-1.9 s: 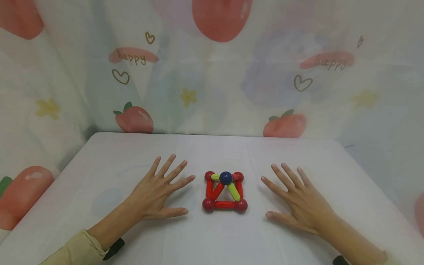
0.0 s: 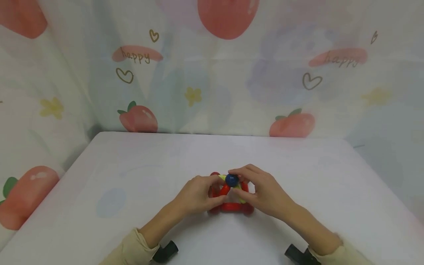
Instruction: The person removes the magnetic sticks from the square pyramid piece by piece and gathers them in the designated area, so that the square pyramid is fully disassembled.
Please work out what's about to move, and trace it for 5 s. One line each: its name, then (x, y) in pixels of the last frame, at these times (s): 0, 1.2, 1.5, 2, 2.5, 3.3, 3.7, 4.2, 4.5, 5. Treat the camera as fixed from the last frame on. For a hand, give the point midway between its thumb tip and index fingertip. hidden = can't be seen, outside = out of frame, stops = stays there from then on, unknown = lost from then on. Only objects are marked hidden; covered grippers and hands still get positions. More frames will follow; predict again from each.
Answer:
blue magnetic ball: (232, 180) (231, 181) (232, 179) (234, 179) (233, 179) (238, 174) (240, 175) (242, 173) (242, 173) (260, 172)
right hand: (238, 183) (237, 184) (238, 182) (239, 182) (239, 181) (245, 173) (247, 174) (249, 172) (250, 172) (268, 171)

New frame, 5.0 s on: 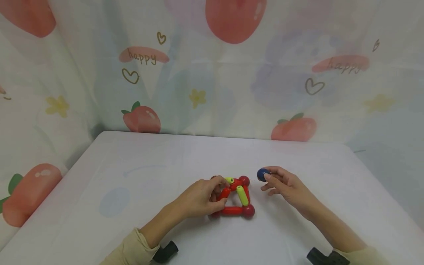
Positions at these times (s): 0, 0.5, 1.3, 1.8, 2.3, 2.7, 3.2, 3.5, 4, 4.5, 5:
blue magnetic ball: (263, 174) (288, 172) (308, 171) (313, 171) stops
red magnetic stick: (224, 194) (225, 195) (224, 194) (225, 194) (225, 193) (225, 194) (225, 191) (221, 189) (218, 188) (209, 180) (183, 166)
yellow-green magnetic stick: (242, 196) (242, 196) (242, 196) (242, 196) (242, 196) (242, 196) (243, 194) (245, 193) (251, 193) stops
left hand: (234, 195) (234, 196) (234, 196) (234, 195) (234, 195) (235, 195) (235, 193) (232, 191) (228, 189) (216, 181) (190, 167)
right hand: (270, 173) (293, 172) (313, 170) (320, 168) (311, 168) (279, 182) (254, 207) (255, 207) stops

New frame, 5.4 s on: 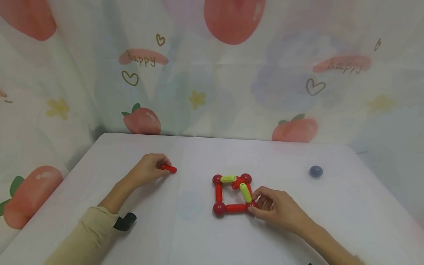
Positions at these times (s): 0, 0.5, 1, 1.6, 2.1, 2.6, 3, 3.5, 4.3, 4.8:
yellow-green magnetic stick: (228, 179) (228, 179) (228, 179) (234, 181) (230, 179) (219, 177) (211, 180) (207, 182) (197, 183) (190, 185)
left hand: (177, 170) (175, 169) (205, 173) (245, 182) (240, 182) (228, 180) (220, 183) (216, 185) (214, 194) (202, 187)
right hand: (257, 206) (258, 206) (258, 206) (264, 209) stops

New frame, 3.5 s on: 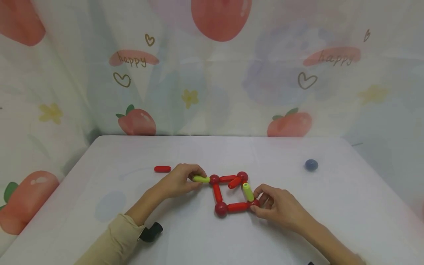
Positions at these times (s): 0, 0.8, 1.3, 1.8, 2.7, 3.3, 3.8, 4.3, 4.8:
yellow-green magnetic stick: (201, 180) (191, 182) (184, 184) (161, 182) (158, 181) stops
red magnetic stick: (235, 183) (235, 183) (235, 183) (235, 183) (235, 183) (232, 190) (232, 189) (219, 184) (216, 185)
red magnetic ball: (254, 205) (254, 206) hidden hidden (254, 206) (254, 205) (253, 205) (260, 200) (261, 198)
red magnetic stick-and-ball square frame: (233, 193) (233, 197) hidden hidden (233, 197) (232, 203) (232, 204) (240, 207) (244, 208)
left hand: (211, 182) (209, 192) (197, 185) (173, 184) (180, 180) (236, 190) (241, 192) (230, 188) (226, 188)

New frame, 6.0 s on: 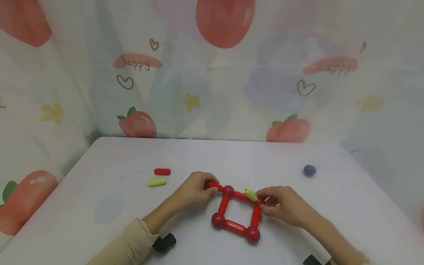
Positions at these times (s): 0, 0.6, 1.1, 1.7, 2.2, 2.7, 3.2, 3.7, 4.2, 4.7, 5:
red magnetic stick: (215, 186) (205, 186) (173, 186) (154, 188) stops
yellow-green magnetic stick: (250, 195) (251, 195) (251, 195) (251, 195) (251, 195) (251, 195) (247, 196) (240, 198) (236, 202) (233, 204) (231, 194)
red magnetic ball: (259, 202) (259, 203) (259, 202) (259, 203) (259, 202) (259, 203) (257, 204) (250, 210) (247, 212) stops
red magnetic stick-and-ball square frame: (240, 211) (239, 212) (240, 212) (239, 211) (239, 212) (239, 212) (236, 212) (227, 212) (224, 214) stops
left hand: (224, 189) (215, 188) (183, 189) (166, 191) (165, 189) (175, 187) (224, 192) (243, 196) (243, 203) (241, 206) (238, 197)
right hand: (264, 203) (264, 204) (264, 204) (265, 204) (265, 204) (265, 204) (262, 206) (255, 211) (251, 214) stops

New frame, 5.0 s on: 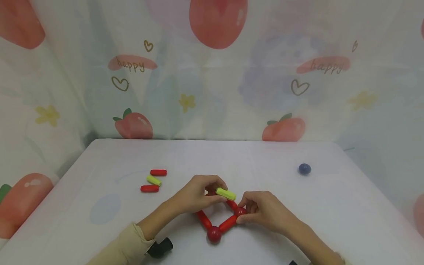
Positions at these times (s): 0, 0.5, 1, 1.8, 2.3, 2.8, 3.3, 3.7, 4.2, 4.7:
yellow-green magnetic stick: (226, 194) (204, 194) (163, 196) (147, 197) stops
red magnetic ball: (240, 213) (240, 212) (241, 212) (241, 212) (240, 213) (238, 205) (238, 195) (238, 195) (238, 196) (240, 199)
red magnetic stick-and-ball square frame: (217, 211) (217, 210) (217, 210) (217, 209) (217, 210) (215, 204) (215, 201) (216, 198) stops
left hand: (233, 196) (212, 195) (172, 197) (156, 198) (157, 193) (216, 190) (237, 203) (239, 202) (238, 201) (238, 206)
right hand: (245, 214) (245, 214) (245, 214) (245, 214) (245, 214) (242, 205) (243, 196) (244, 195) stops

